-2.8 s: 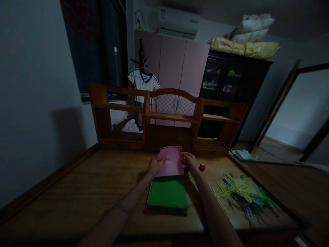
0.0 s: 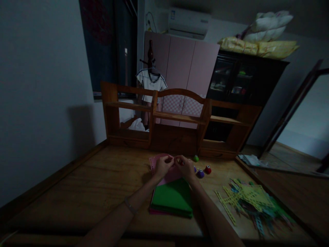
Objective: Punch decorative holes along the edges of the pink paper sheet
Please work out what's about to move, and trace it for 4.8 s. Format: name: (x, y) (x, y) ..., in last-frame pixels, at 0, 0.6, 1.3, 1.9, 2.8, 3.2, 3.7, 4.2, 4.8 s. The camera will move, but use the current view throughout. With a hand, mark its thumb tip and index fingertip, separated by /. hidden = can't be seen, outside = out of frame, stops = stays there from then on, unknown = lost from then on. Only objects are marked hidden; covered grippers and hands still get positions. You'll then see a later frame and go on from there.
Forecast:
pink paper sheet: (170, 172) (170, 172) (170, 172) (168, 173) (166, 173) (166, 173) (166, 173) (167, 172) (172, 149)
left hand: (174, 160)/(175, 160) (174, 159)/(174, 159) (172, 157)/(173, 160) (171, 157)/(171, 162) (170, 156)/(171, 160) (169, 156)/(172, 161) (169, 155)/(172, 161) (169, 156)/(172, 161) (161, 149)/(155, 144)
right hand: (176, 160)/(175, 158) (176, 159)/(176, 159) (176, 159)/(175, 159) (175, 163)/(174, 161) (184, 154)/(182, 154) (185, 154)/(182, 154) (185, 154)/(182, 154) (176, 161)/(176, 158) (183, 154)/(182, 157)

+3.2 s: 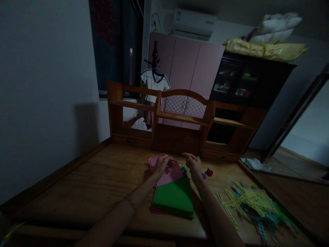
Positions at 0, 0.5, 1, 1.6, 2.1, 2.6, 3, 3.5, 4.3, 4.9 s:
pink paper sheet: (168, 173) (168, 173) (169, 172) (175, 149) (174, 149) (176, 149) (175, 146) (175, 147) (173, 153) (173, 146)
left hand: (171, 156)/(174, 161) (171, 155)/(174, 161) (172, 156)/(174, 162) (164, 149)/(158, 143) (174, 156)/(172, 153) unknown
right hand: (188, 155)/(184, 154) (188, 155)/(185, 155) (179, 162)/(178, 158) (186, 155)/(185, 158) (186, 156)/(186, 160) (187, 155)/(186, 156) (185, 156)/(186, 161) (185, 156)/(186, 161) (187, 155)/(187, 159) (196, 154)/(188, 153)

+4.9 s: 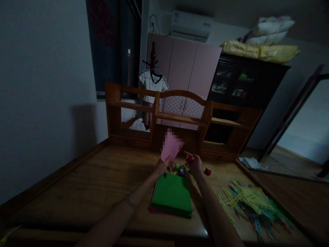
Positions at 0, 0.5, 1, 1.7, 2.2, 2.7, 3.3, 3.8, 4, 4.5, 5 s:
pink paper sheet: (171, 146) (168, 145) (168, 145) (170, 146) (176, 147) (179, 149) stops
left hand: (171, 156)/(174, 165) (168, 154)/(168, 159) (168, 152)/(168, 162) (170, 155)/(172, 163) unknown
right hand: (194, 154)/(186, 153) (190, 158)/(190, 153) (197, 152)/(191, 153) (183, 158)/(183, 152) (181, 160)/(179, 156) (181, 160)/(180, 159) (182, 159)/(180, 157) (181, 162)/(180, 159) (181, 161)/(180, 160) (181, 159)/(181, 163) (180, 159)/(183, 165)

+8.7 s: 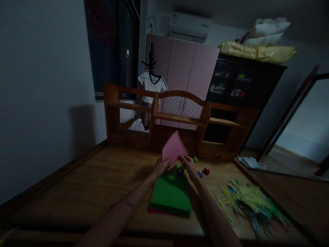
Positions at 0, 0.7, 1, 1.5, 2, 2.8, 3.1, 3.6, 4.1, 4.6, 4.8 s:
pink paper sheet: (174, 148) (174, 148) (175, 148) (173, 147) (171, 146) (172, 147) (171, 156) (166, 157) stops
left hand: (171, 158)/(172, 159) (171, 157)/(172, 158) (171, 157)/(172, 160) (170, 156)/(171, 158) (168, 155)/(170, 162) (170, 155)/(167, 150) (169, 153)/(165, 145) (172, 159)/(175, 159) stops

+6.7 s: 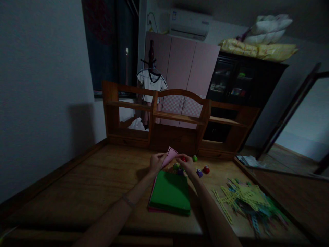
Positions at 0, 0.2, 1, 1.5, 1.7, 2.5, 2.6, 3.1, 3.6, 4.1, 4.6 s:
pink paper sheet: (170, 156) (169, 155) (170, 155) (173, 146) (173, 146) (161, 140) (161, 140) (166, 142) (169, 144) (170, 145) (171, 146)
left hand: (167, 154)/(168, 155) (166, 153)/(168, 154) (176, 163)/(179, 161) (166, 151)/(159, 143) (169, 154)/(168, 152) (164, 151)/(168, 157) (165, 151)/(168, 157) (169, 154)/(173, 159) (170, 156)/(172, 158) (171, 155)/(172, 157) (172, 156)/(173, 159)
right hand: (178, 158)/(176, 158) (177, 159)/(176, 158) (179, 157)/(179, 162) (185, 152)/(186, 159) (186, 152)/(186, 157) (186, 152)/(182, 152) (187, 151)/(181, 156) (184, 152)/(181, 156) (179, 156)/(177, 158) (176, 158)/(178, 160) (176, 159)/(178, 164)

